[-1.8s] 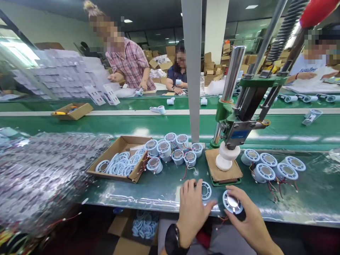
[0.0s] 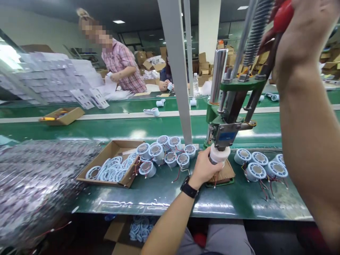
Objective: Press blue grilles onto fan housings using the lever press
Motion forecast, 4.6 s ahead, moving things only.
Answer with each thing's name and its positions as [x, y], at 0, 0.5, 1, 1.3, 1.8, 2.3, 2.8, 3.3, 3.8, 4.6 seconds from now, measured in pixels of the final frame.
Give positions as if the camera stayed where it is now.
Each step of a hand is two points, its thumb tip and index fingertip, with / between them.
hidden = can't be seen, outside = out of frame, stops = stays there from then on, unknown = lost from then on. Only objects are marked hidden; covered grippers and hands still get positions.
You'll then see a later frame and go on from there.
light blue fan housing with wires: [216, 160] [216, 161] [215, 161] [217, 160] [232, 168] [251, 178] stops
round blue grille: hidden hidden [216, 156] [219, 155] [234, 164] [253, 175] stops
press lever with red knob: [271, 60] [271, 65] [271, 70] [268, 69] stops
left hand: [222, 163]/[220, 151] [223, 167]/[217, 148] [219, 176]/[216, 156] [158, 180]/[162, 169] [118, 151]/[121, 144] [129, 149]/[129, 143] [151, 152]/[153, 141] [139, 150]/[144, 141] [141, 148]/[137, 145] [144, 149]/[143, 145]

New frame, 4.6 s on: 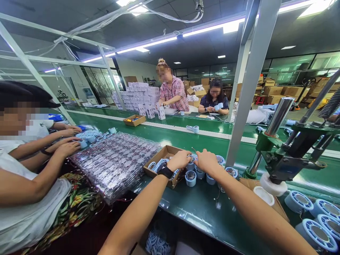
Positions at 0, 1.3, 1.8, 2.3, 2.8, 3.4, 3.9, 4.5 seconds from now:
left hand: [194, 160]/[192, 156] [205, 167]/[204, 157] [213, 168]/[212, 149] [215, 160]/[211, 150] [193, 152]/[192, 146] [195, 161]/[196, 155] [202, 167]/[204, 160] [205, 160]/[203, 145]

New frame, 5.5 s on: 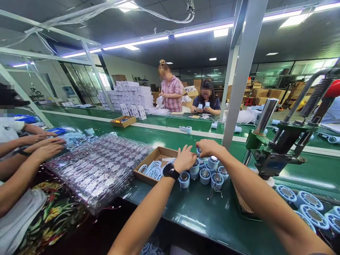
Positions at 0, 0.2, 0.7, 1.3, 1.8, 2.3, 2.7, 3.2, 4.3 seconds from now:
light blue fan housing with wires: [201, 152] [201, 152] [202, 156] [213, 162] stops
left hand: [196, 159]/[196, 154] [196, 160]/[195, 154] [197, 160]/[196, 155] [166, 164]/[166, 160] [166, 164]/[166, 160] [161, 161]/[161, 157] [157, 169]/[157, 165] [160, 165]/[159, 161] [159, 166]/[159, 163]
right hand: [198, 154]/[198, 149] [198, 155]/[198, 150] [198, 160]/[197, 155] [193, 182]/[186, 179] [183, 212]/[176, 214] [184, 213]/[176, 216] [183, 214]/[175, 217] [180, 213]/[172, 214] [165, 223]/[160, 223]

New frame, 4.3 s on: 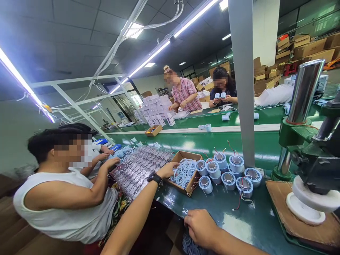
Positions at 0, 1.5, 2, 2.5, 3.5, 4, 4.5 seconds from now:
bunch of round blue grilles: hidden outside outside outside [201, 242] outside outside
left hand: [181, 171]/[181, 167] [194, 231]/[210, 230] unknown
right hand: [191, 229]/[187, 228] [209, 254]/[193, 233] [171, 184]/[172, 180] [175, 179]/[175, 174] [205, 244]/[188, 227] outside/[225, 241] outside/[236, 253]

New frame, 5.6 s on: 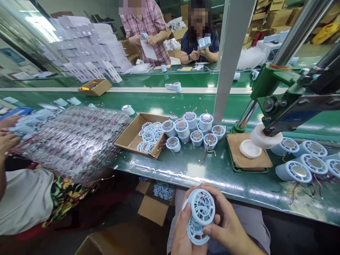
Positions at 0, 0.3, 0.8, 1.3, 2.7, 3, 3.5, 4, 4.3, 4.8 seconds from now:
bunch of round blue grilles: [200, 215] [199, 217] [199, 217] [200, 217] [155, 244] [145, 232] [175, 212] [182, 210] [185, 210] [194, 220]
left hand: [190, 202]/[191, 190] [190, 202]/[192, 190] [191, 202]/[193, 191] [192, 205]/[193, 192] [152, 231]/[152, 224] [134, 227]/[137, 214] [164, 202]/[172, 189] [171, 201]/[178, 191] [176, 202]/[181, 191] [186, 205]/[195, 201]
right hand: [206, 233]/[198, 191] [211, 230]/[197, 189] [210, 229]/[197, 189] [209, 230]/[198, 190] [170, 227]/[163, 198] [168, 203]/[161, 191] [188, 215]/[177, 212] [187, 224]/[182, 213] [197, 200]/[190, 192] [198, 194]/[195, 181]

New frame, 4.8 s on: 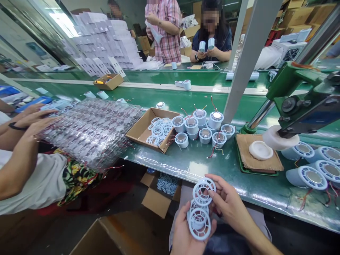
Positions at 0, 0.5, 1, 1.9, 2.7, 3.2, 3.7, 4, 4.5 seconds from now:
bunch of round blue grilles: [200, 214] [199, 209] [202, 210] [203, 209] [199, 205] [198, 206] stops
left hand: [191, 199]/[201, 196] [195, 194]/[199, 186] [189, 194]/[199, 183] [190, 192]/[199, 181] [191, 195]/[193, 183] [185, 194]/[192, 182] stops
right hand: [206, 189]/[203, 177] [209, 201]/[197, 190] [202, 231]/[207, 194] [208, 236]/[205, 193] [200, 223]/[197, 190] [205, 224]/[198, 190] [202, 225]/[197, 192] [203, 226]/[197, 191] [204, 203]/[196, 195]

